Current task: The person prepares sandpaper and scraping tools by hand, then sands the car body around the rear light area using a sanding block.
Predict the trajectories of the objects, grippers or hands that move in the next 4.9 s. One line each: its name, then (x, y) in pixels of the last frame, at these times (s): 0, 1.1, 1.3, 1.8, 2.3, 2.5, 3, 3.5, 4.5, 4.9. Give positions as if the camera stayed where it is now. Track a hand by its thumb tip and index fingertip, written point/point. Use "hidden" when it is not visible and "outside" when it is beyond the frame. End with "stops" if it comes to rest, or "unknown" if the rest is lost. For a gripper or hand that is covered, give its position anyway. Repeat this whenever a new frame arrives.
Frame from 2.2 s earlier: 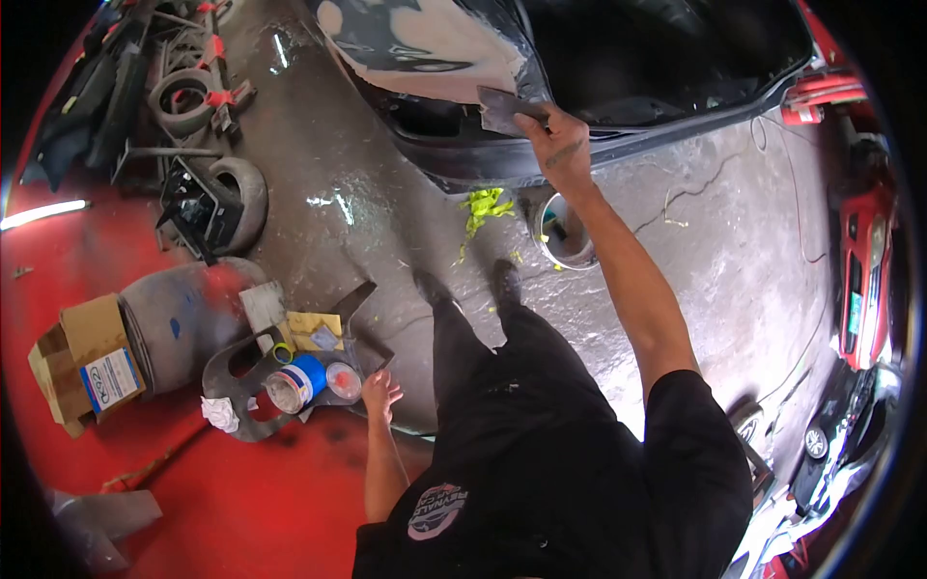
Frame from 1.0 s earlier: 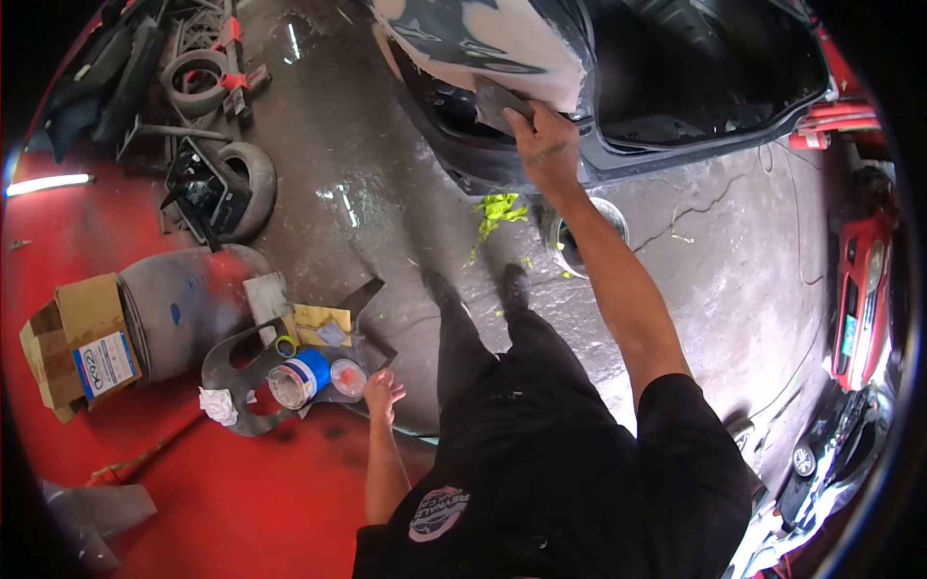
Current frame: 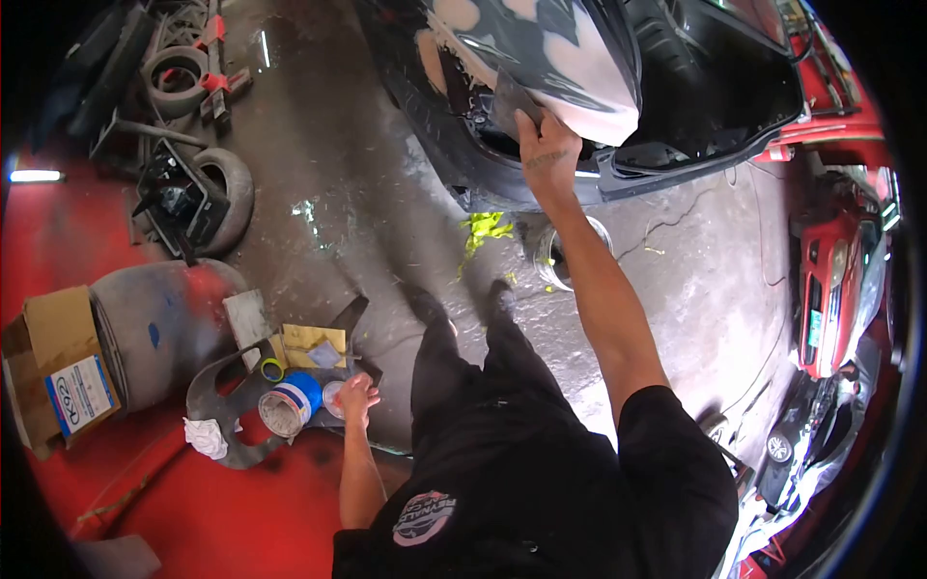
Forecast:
square metal scraper blade: (514, 106) (487, 77) (478, 71) (465, 58) (441, 35) (379, 46) (413, 171) (394, 205) (427, 287) (388, 230)
light gray square scraper sheet: (324, 353) (324, 353) (324, 353) (324, 353) (324, 353) (324, 353) (324, 353) (324, 353) (324, 365) (317, 286)
left hand: (366, 378)/(367, 375) (348, 362)/(351, 359) (348, 361)/(351, 359) (351, 361)/(354, 360) (349, 364)/(353, 363) (349, 359)/(354, 359) (351, 285)/(363, 279) (325, 252)/(359, 239) (324, 356)/(316, 362) (300, 273)/(304, 263)
right hand: (524, 118)/(532, 113) (489, 86)/(508, 98) (481, 76)/(499, 89) (470, 63)/(487, 68) (439, 34)/(461, 36) (381, 62)/(400, 54) (416, 169)/(423, 153) (394, 191)/(399, 180) (429, 285)/(436, 272) (397, 217)/(395, 209)

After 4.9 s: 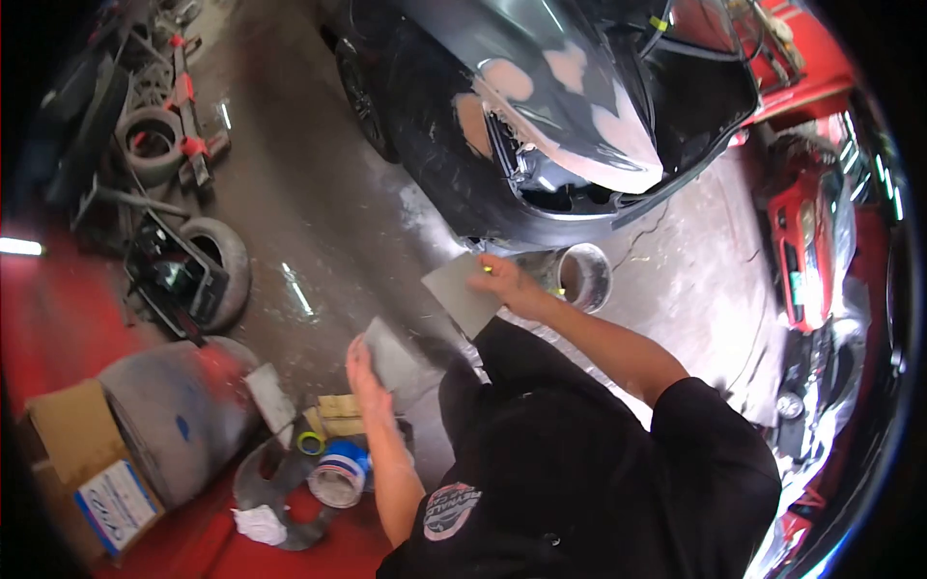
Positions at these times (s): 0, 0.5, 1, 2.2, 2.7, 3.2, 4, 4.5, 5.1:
square metal scraper blade: (462, 294) (465, 167) (489, 119) (499, 188) (495, 167) (497, 165) (493, 145) (497, 155) (493, 147)
light gray square scraper sheet: (392, 356) (439, 151) (434, 98) hidden (311, 164) stops
left hand: (363, 346)/(362, 334) (429, 137)/(429, 150) (424, 99)/(430, 106) (320, 172)/(320, 172) (316, 162)/(316, 162) stops
right hand: (472, 281)/(463, 273) (481, 152)/(466, 147) (496, 131)/(501, 117) (474, 181)/(507, 213) (473, 153)/(498, 192) (477, 150)/(502, 191) (468, 128)/(492, 171) (472, 140)/(496, 182) (469, 133)/(494, 173)

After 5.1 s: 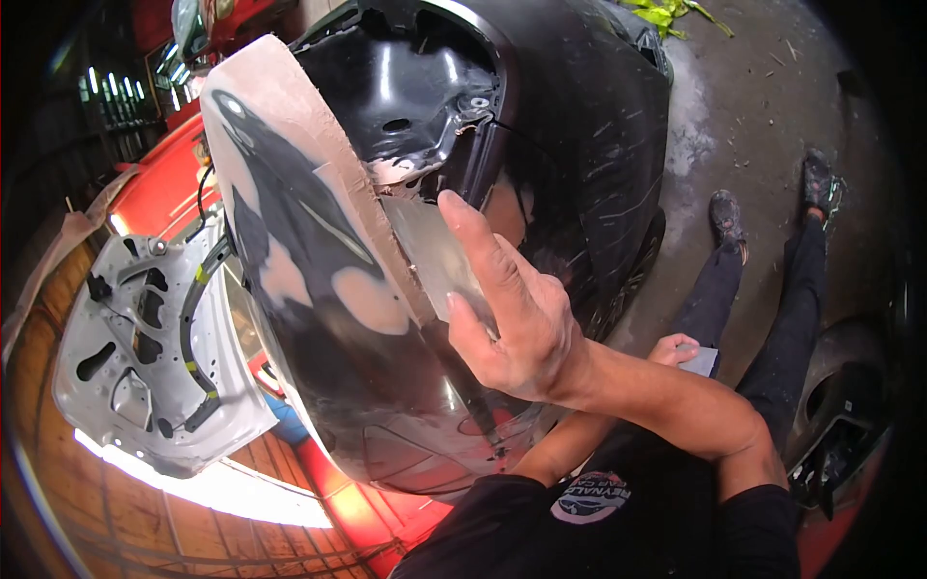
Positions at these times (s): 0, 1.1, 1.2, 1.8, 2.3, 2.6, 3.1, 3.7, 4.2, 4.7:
square metal scraper blade: (432, 255) (503, 228) (491, 284) (506, 284) (465, 287) (451, 298) (456, 292) (516, 260) (501, 261) (564, 202)
light gray square scraper sheet: (700, 362) (699, 361) (694, 367) (691, 370) (693, 367) (694, 369) (696, 366) (698, 364) (704, 356) (677, 384)
right hand: (468, 300)/(464, 202) (514, 279)/(538, 193) (516, 319)/(525, 245) (520, 326)/(527, 267) (517, 327)/(496, 279) (511, 338)/(480, 299) (517, 329)/(486, 288) (543, 297)/(541, 234) (550, 288)/(539, 221) (591, 229)/(605, 153)

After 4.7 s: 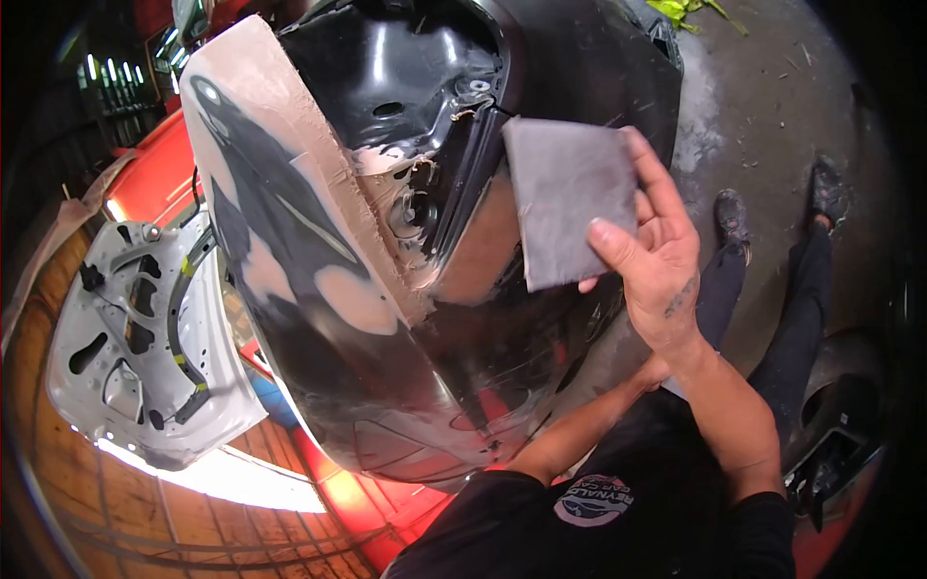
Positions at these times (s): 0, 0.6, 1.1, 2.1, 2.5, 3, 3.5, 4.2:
square metal scraper blade: (571, 200) (520, 204) (531, 181) (493, 75) outside (350, 2) (285, 17) outside
light gray square scraper sheet: (675, 388) hidden hidden hidden hidden (708, 388) (706, 384) (713, 379)
left hand: (692, 360)/(698, 349) (699, 354)/(702, 340) (701, 350)/(705, 340) (714, 340)/(716, 334) (713, 334)/(714, 329) (709, 331)/(710, 326) (709, 324)/(711, 319) (721, 324)/(722, 319)
right hand: (599, 232)/(617, 147) (553, 222)/(542, 187) (563, 190)/(561, 160) (553, 116)/(518, 52) (472, 20)/(468, 4) (394, 46)/(370, 20) (322, 68)/(330, 51) (342, 27)/(346, 21)

